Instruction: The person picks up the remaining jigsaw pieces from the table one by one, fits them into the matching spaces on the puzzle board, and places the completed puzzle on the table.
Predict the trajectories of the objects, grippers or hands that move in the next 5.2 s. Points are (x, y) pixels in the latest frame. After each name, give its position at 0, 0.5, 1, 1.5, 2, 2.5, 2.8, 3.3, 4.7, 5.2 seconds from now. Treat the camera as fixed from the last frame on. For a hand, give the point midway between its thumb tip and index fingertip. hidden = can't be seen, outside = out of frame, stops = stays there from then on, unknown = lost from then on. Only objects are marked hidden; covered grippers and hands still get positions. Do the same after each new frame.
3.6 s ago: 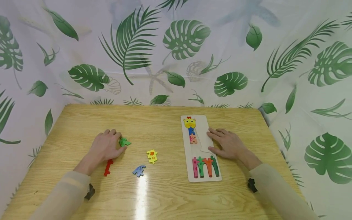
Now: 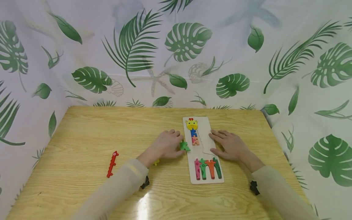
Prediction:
green jigsaw piece: (184, 146) (190, 146) (194, 146) (198, 148) (200, 149) (200, 148) (199, 148) stops
left hand: (188, 143) (193, 143) (198, 142) (201, 143) (203, 145) (203, 144) (202, 145) stops

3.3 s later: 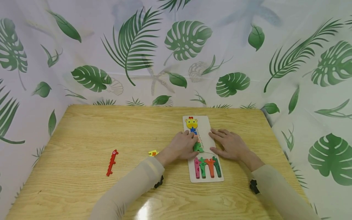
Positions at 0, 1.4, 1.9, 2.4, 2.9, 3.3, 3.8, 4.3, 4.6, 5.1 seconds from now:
left hand: (201, 144) (200, 142) (200, 142) (197, 144) (185, 145) (174, 146) (160, 146) (147, 146) (140, 146) (130, 150)

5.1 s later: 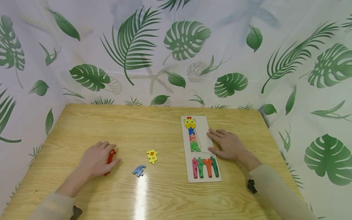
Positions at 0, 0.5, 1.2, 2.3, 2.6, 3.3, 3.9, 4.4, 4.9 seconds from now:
long red jigsaw piece: (110, 160) (110, 161) (112, 157) (115, 152) (116, 151) (116, 152) (119, 150) stops

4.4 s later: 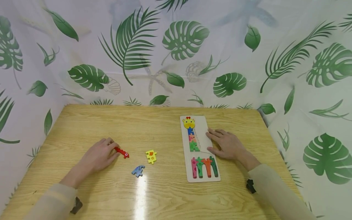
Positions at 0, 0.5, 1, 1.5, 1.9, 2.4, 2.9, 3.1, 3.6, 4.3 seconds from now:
long red jigsaw piece: (120, 151) (120, 151) (119, 150) (120, 150) (121, 149) (122, 148) (126, 147) (130, 147) (142, 145) (160, 144)
left hand: (129, 147) (130, 147) (128, 150) (129, 147) (131, 147) (132, 146) (136, 145) (138, 145) (151, 142) (167, 142)

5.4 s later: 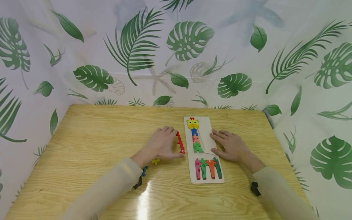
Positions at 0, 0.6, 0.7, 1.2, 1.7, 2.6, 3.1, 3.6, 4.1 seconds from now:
long red jigsaw piece: (180, 142) (188, 142) (189, 143) (195, 142) (198, 141) (199, 139) stops
left hand: (186, 140) (193, 140) (194, 140) (199, 139) (201, 138) (203, 136) stops

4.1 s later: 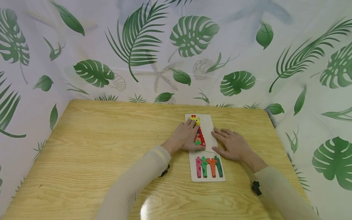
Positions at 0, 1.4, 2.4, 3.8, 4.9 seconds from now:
left hand: (205, 134) (200, 134) (184, 136) (164, 147) (164, 150)

